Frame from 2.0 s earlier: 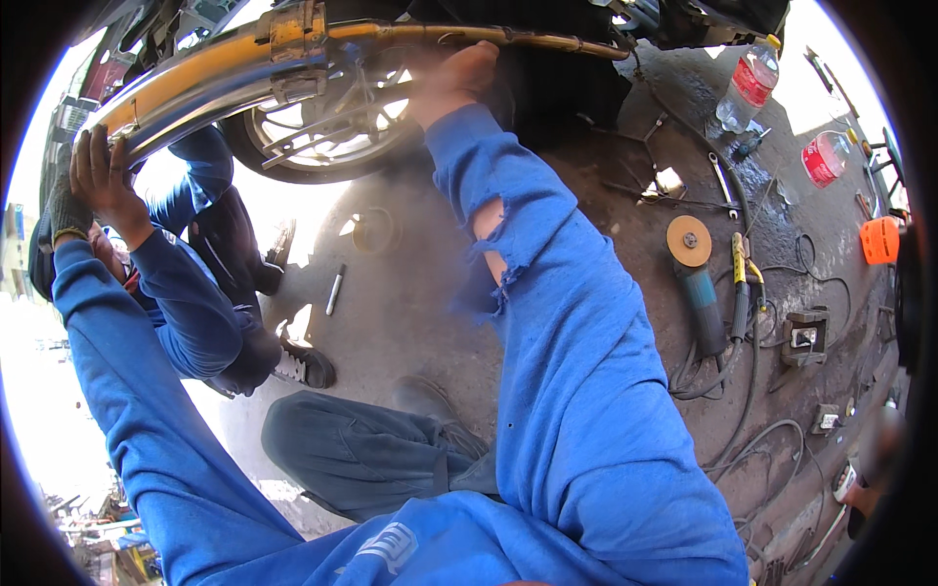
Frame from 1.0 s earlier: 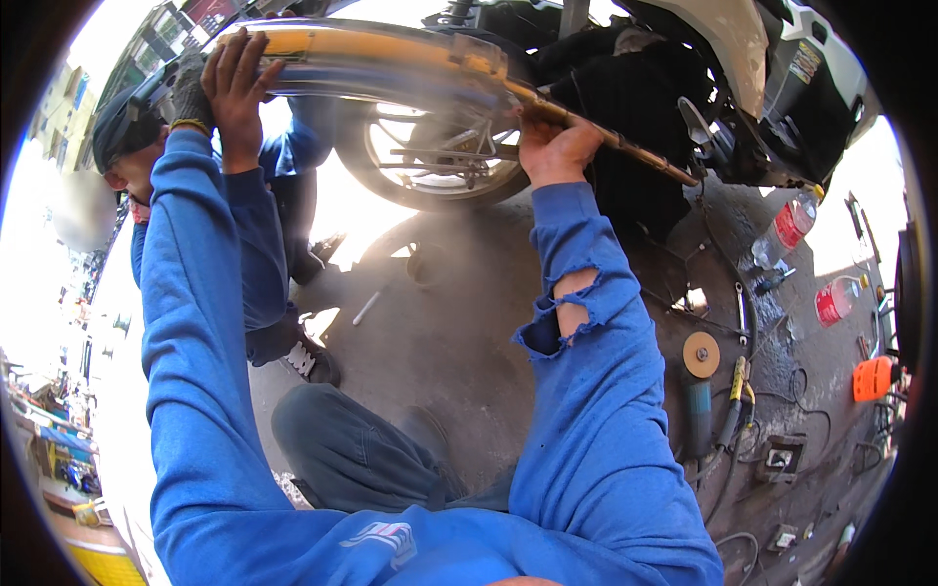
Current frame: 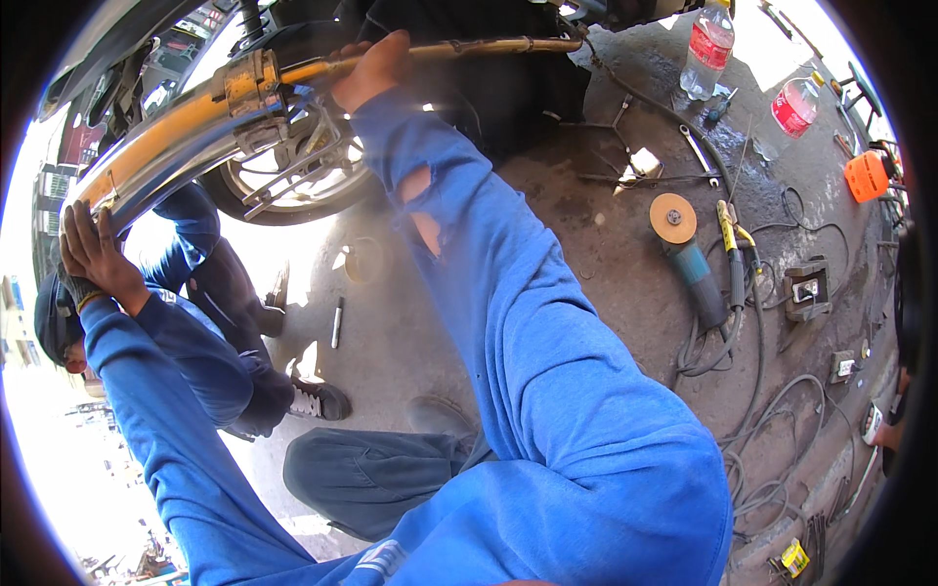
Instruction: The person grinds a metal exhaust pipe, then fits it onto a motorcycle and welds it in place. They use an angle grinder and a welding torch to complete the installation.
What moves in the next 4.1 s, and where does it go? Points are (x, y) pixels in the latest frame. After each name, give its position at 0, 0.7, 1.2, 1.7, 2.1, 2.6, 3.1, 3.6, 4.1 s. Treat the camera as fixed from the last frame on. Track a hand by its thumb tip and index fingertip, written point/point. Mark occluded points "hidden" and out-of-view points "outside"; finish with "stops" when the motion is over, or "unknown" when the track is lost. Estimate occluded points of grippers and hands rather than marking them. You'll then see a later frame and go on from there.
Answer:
chrome exhaust pipe with muffler: (252, 91) (256, 93) (260, 86) (237, 120) (201, 155) (235, 106) (219, 144) (226, 141) (227, 113)
left hand: (109, 221)/(102, 201) (107, 222)/(104, 203) (229, 222)/(232, 190) (340, 67)/(359, 67) (326, 69)/(352, 70) (352, 113)/(353, 103) (326, 72)/(358, 76) (340, 60)/(365, 62) (330, 52)/(367, 56)
right hand: (396, 38)/(372, 45) (396, 42)/(372, 46) (423, 45)/(387, 65) (790, 518)/(803, 513) (802, 458)/(828, 455) (851, 437)/(844, 431) unknown

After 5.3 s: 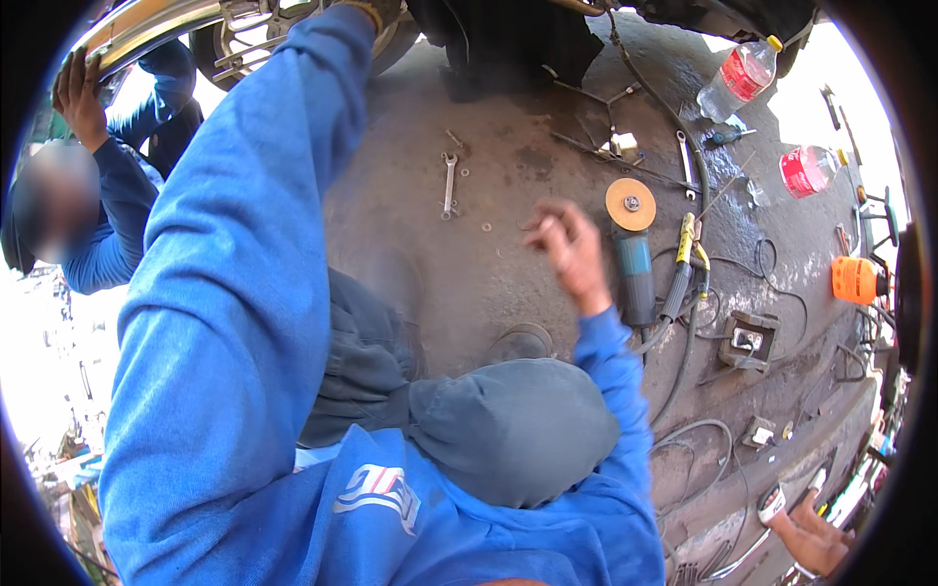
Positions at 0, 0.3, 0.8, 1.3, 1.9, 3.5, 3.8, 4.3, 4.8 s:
chrome exhaust pipe with muffler: (220, 7) outside outside outside outside outside outside outside outside
right hand: (545, 221)/(537, 206) (579, 97)/(583, 88) (566, 95)/(568, 103) (459, 57)/(423, 39) (479, 16)/outside outside outside outside outside

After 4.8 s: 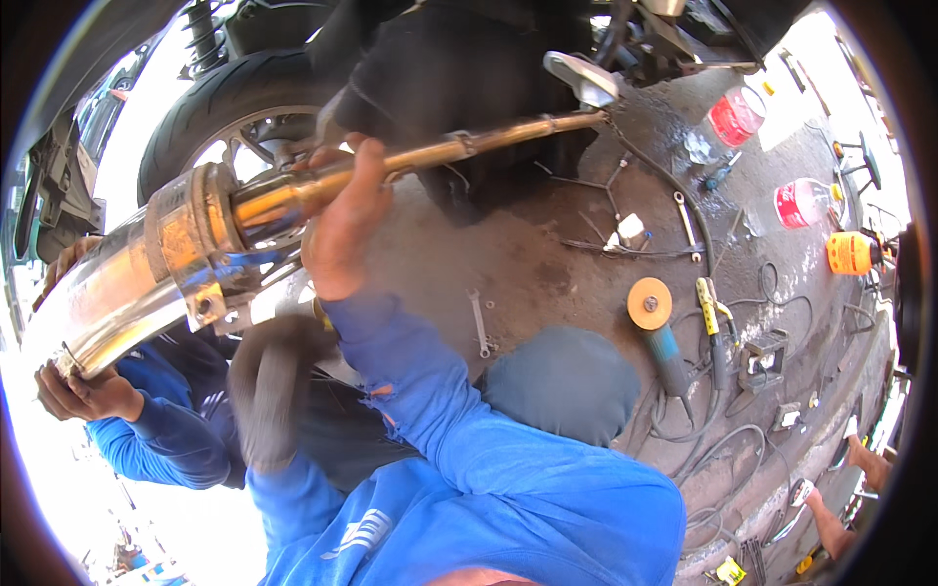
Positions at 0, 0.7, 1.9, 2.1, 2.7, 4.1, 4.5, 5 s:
chrome exhaust pipe with muffler: (198, 231) (220, 238) (205, 252) (210, 248) (214, 247) (293, 197) (240, 200) (211, 235)
left hand: (291, 339)/(280, 309) (310, 144)/(345, 133) (354, 148)/(380, 137) (370, 141)/(391, 140) (370, 138)/(383, 139) (479, 152)/(466, 148) (429, 134)/(425, 135) (367, 141)/(377, 136)
right hand: (371, 148)/(352, 144) (601, 113)/(575, 117) (576, 113)/(555, 119) (570, 110)/(556, 113) (569, 110)/(557, 111) (561, 115)/(552, 106) (567, 100)/(555, 104) (567, 103)/(551, 107)

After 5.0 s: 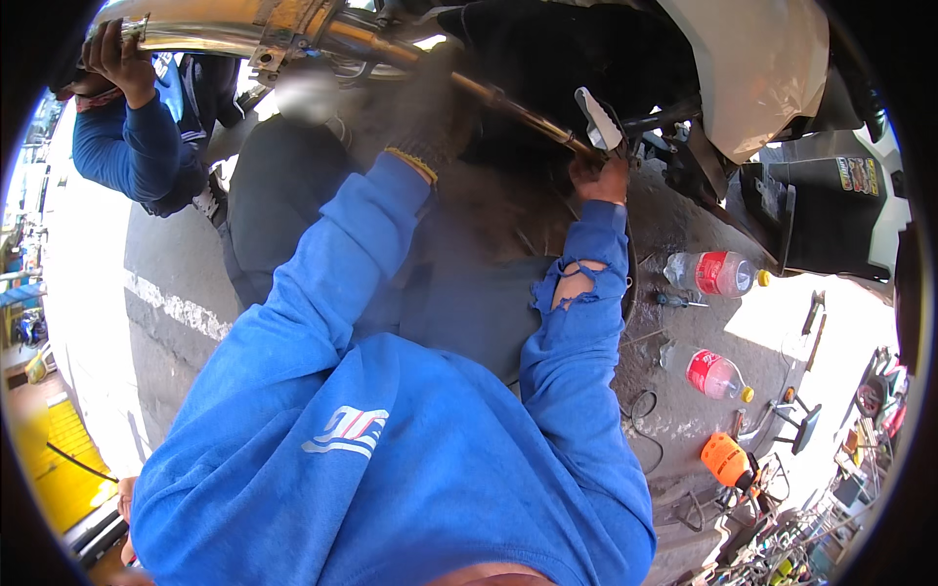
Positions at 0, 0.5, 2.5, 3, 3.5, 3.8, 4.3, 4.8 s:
chrome exhaust pipe with muffler: (298, 21) (368, 45) (298, 2) outside outside outside outside outside
left hand: (448, 49)/(458, 51) (217, 108)/(235, 89) outside outside (155, 6)/outside (149, 18)/outside (154, 24)/(157, 6) (153, 12)/outside
right hand: (611, 149)/(598, 142) (614, 158)/(614, 158) (434, 41)/(427, 32) (365, 13)/(399, 2) outside/(391, 3) outside (366, 3)/(362, 5) (421, 74)/(413, 51)

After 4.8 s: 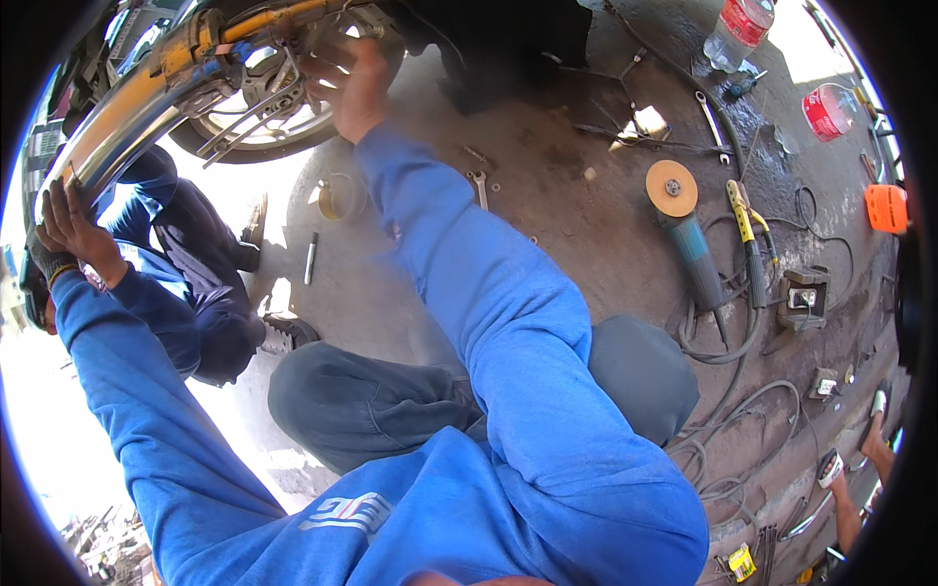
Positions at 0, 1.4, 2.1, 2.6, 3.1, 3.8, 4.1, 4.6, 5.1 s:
chrome exhaust pipe with muffler: (195, 59) (198, 48) (198, 48) (192, 48) (199, 42) (191, 48) (212, 39) stops
left hand: (81, 192)/(72, 174) (303, 15)/(310, 6) (336, 40)/(325, 28) (159, 166)/(74, 171) (76, 198)/(60, 209) (131, 159)/(75, 173) (225, 94)/(158, 76) (231, 75)/(170, 67) (225, 71)/(170, 67)

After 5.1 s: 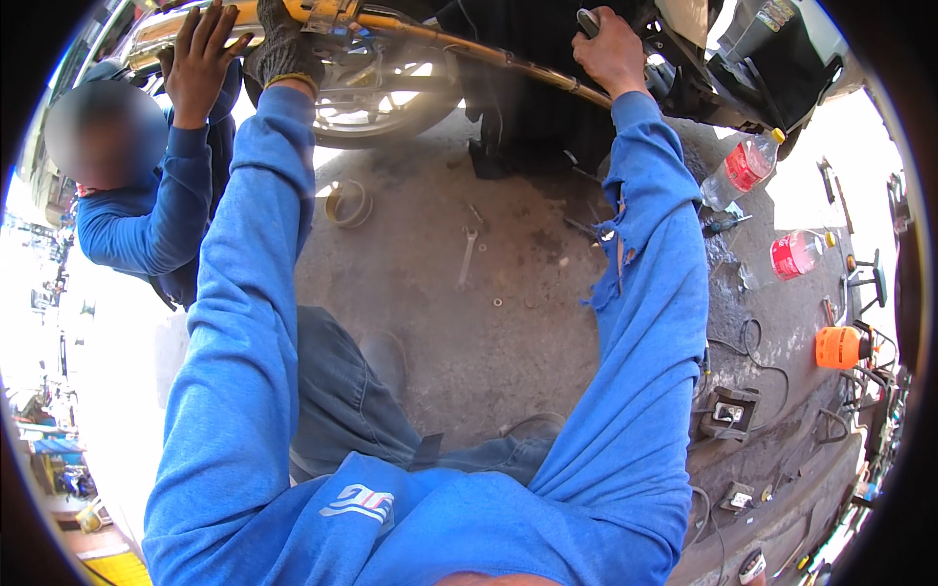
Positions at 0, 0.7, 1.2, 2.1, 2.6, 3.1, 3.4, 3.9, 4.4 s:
chrome exhaust pipe with muffler: (331, 12) (337, 9) (353, 11) (352, 5) (342, 8) (327, 19) (318, 22) (313, 20) (303, 31)
left hand: (325, 46)/(288, 12) (339, 33)/(300, 11) (342, 25)/(302, 17) (344, 14)/(312, 13) (315, 19)/(301, 26) (393, 102)/(405, 84) (405, 57)/(408, 51) (416, 63)/(409, 49) (407, 119)/(396, 118)
right hand: (588, 21)/(597, 12) (580, 37)/(590, 18) (585, 38)/(595, 17) (584, 39)/(595, 20) (578, 38)/(587, 16) (665, 106)/(683, 96) (648, 171)/(653, 165) (608, 177)/(611, 171) (653, 158)/(650, 146)

